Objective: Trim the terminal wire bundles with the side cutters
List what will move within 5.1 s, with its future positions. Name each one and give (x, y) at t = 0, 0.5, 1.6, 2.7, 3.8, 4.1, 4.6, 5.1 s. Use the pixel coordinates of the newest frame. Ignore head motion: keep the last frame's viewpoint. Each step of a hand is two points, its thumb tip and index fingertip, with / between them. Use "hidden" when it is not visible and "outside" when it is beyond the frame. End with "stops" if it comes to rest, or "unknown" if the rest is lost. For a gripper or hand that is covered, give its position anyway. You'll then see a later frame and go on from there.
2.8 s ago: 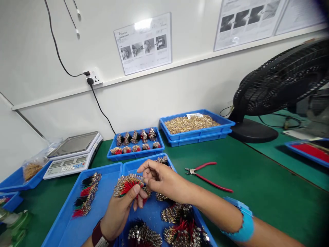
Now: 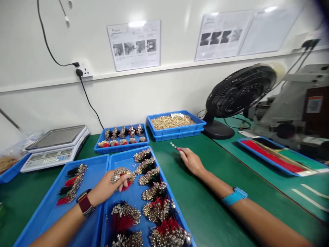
red-handled side cutters: (178, 150) (170, 153) (136, 171) (141, 168) stops
bundle of red, green and black terminal wires: (123, 177) (121, 180) (116, 177) stops
left hand: (129, 173)/(126, 187) (127, 175)/(125, 188) (124, 172)/(124, 184) (122, 170)/(123, 187) (122, 170)/(123, 186) (123, 170)/(124, 185) (125, 172)/(123, 189) (125, 173)/(123, 188)
right hand: (176, 155)/(176, 150) (169, 156)/(170, 153) (138, 180)/(135, 167) (140, 175)/(142, 165) (137, 176)/(138, 165) (137, 176)/(139, 167) (139, 173)/(141, 167) (138, 176)/(140, 167)

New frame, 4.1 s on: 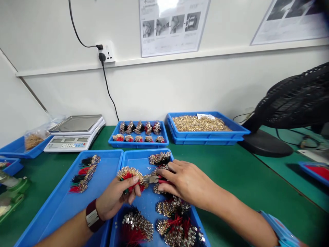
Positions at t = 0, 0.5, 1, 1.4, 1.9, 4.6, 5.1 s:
right hand: (157, 188)/(158, 174) (162, 186)/(161, 175) (159, 188)/(160, 175) (157, 192)/(161, 180) (161, 190)/(162, 178) (166, 198)/(169, 181) (162, 190)/(161, 178)

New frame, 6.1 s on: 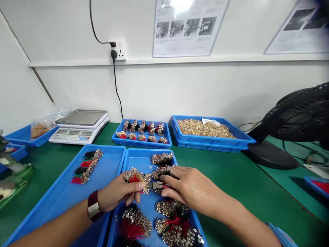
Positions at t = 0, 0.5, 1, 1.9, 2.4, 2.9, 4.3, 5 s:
left hand: (148, 183)/(139, 196) (147, 179)/(141, 191) (149, 180)/(141, 191) (148, 179)/(142, 191) (147, 183)/(141, 194) (150, 180)/(145, 191) (148, 181)/(144, 187) (147, 181)/(142, 186)
right hand: (161, 193)/(162, 183) (164, 188)/(162, 175) (162, 188)/(160, 173) (164, 191)/(162, 176) (162, 192)/(163, 179) (163, 191)/(166, 181) (163, 194)/(168, 186) (163, 188)/(163, 175)

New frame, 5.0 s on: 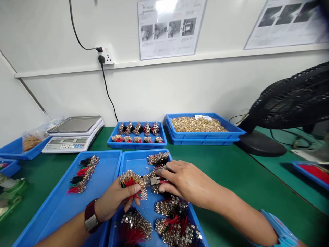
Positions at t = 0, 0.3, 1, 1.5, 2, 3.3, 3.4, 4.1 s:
red-handled side cutters: (161, 180) (161, 182) (161, 185) (162, 188) (162, 182) stops
left hand: (142, 184)/(139, 189) (142, 182)/(139, 189) (146, 190)/(140, 195) (145, 187)/(140, 193) (144, 188)/(140, 189) (144, 186)/(139, 190) (145, 185)/(140, 190) (143, 180)/(138, 188)
right hand: (158, 189)/(158, 176) (158, 190)/(166, 183) (158, 195)/(161, 183) (159, 197)/(168, 190) (159, 190)/(161, 179) (159, 191)/(163, 182) (159, 189)/(162, 179) (158, 194)/(165, 186)

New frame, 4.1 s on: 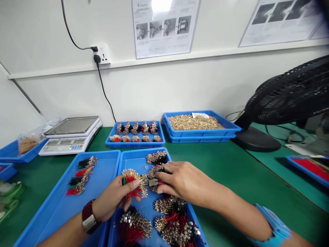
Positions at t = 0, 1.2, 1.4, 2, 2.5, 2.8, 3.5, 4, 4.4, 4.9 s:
bundle of red, green and black terminal wires: (133, 183) (133, 185) (132, 185) (132, 185) (133, 185) (133, 186) (133, 188) (132, 191) (135, 189) (134, 187)
left hand: (141, 179)/(137, 187) (142, 182)/(138, 188) (143, 183)/(136, 192) (142, 185)/(139, 189) (143, 184)/(136, 190) (143, 188)/(137, 190) (143, 188)/(137, 192) (142, 194)/(138, 193) (143, 188)/(141, 191) (144, 188)/(138, 193)
right hand: (156, 193)/(163, 184) (158, 193)/(163, 184) (158, 189)/(162, 180) (157, 191)/(159, 180) (157, 191)/(163, 183) (157, 190)/(160, 180) (159, 193)/(160, 182) (158, 198)/(157, 183) (159, 196)/(166, 187) (158, 189)/(159, 176)

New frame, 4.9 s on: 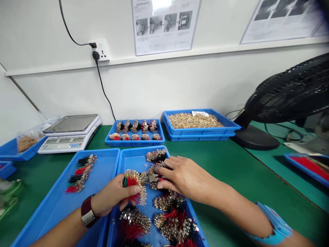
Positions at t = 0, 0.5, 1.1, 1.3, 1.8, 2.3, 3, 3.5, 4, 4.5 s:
red-handled side cutters: (159, 178) (159, 181) (160, 180) (159, 183) (159, 183) (159, 186) (160, 181) stops
left hand: (143, 185)/(137, 190) (140, 177)/(134, 186) (142, 186)/(138, 192) (141, 188)/(140, 192) (142, 185)/(137, 188) (141, 192)/(138, 189) (143, 187)/(136, 189) (144, 187)/(138, 193) (140, 177)/(133, 185) (142, 181)/(135, 187)
right hand: (157, 186)/(158, 174) (156, 191)/(165, 184) (157, 190)/(162, 179) (157, 193)/(160, 181) (158, 194)/(160, 183) (157, 197)/(158, 183) (157, 191)/(160, 179) (156, 194)/(163, 183) (156, 191)/(165, 183) (156, 191)/(163, 182)

